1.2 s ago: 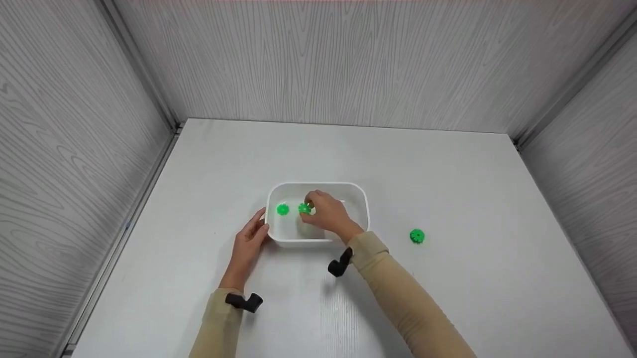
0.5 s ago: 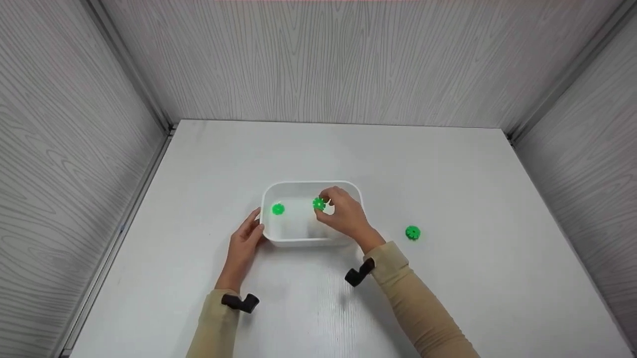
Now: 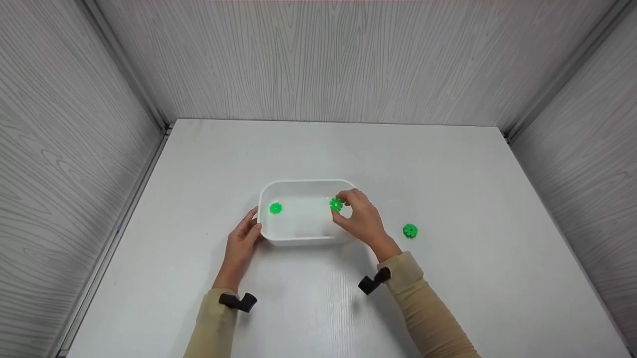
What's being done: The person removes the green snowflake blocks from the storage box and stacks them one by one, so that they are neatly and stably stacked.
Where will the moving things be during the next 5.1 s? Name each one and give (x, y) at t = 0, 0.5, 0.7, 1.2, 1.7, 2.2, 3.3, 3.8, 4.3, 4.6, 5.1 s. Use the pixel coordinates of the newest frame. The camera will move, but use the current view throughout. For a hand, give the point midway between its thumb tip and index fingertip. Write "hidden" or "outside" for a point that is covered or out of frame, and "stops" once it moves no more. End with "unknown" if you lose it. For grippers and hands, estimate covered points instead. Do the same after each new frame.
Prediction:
green snowflake block: (335, 205) (359, 208) (369, 209) (395, 216) (413, 224) (412, 228) stops
right hand: (331, 200) (353, 203) (366, 205) (391, 212) (407, 219) (407, 224) (396, 213) (360, 204) (319, 199) (298, 198) (276, 199)

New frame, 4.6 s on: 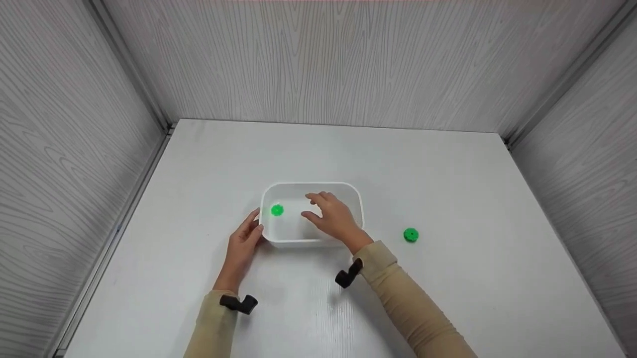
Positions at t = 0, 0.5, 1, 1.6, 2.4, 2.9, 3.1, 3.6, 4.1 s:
green snowflake block: (277, 210) (277, 210) (277, 210) (276, 210) (289, 203) (308, 207) (320, 211) (371, 215) (411, 222)
right hand: (300, 200) (277, 200) (272, 202) (273, 205) (285, 200) (304, 203) (316, 206) (365, 210) (405, 218)

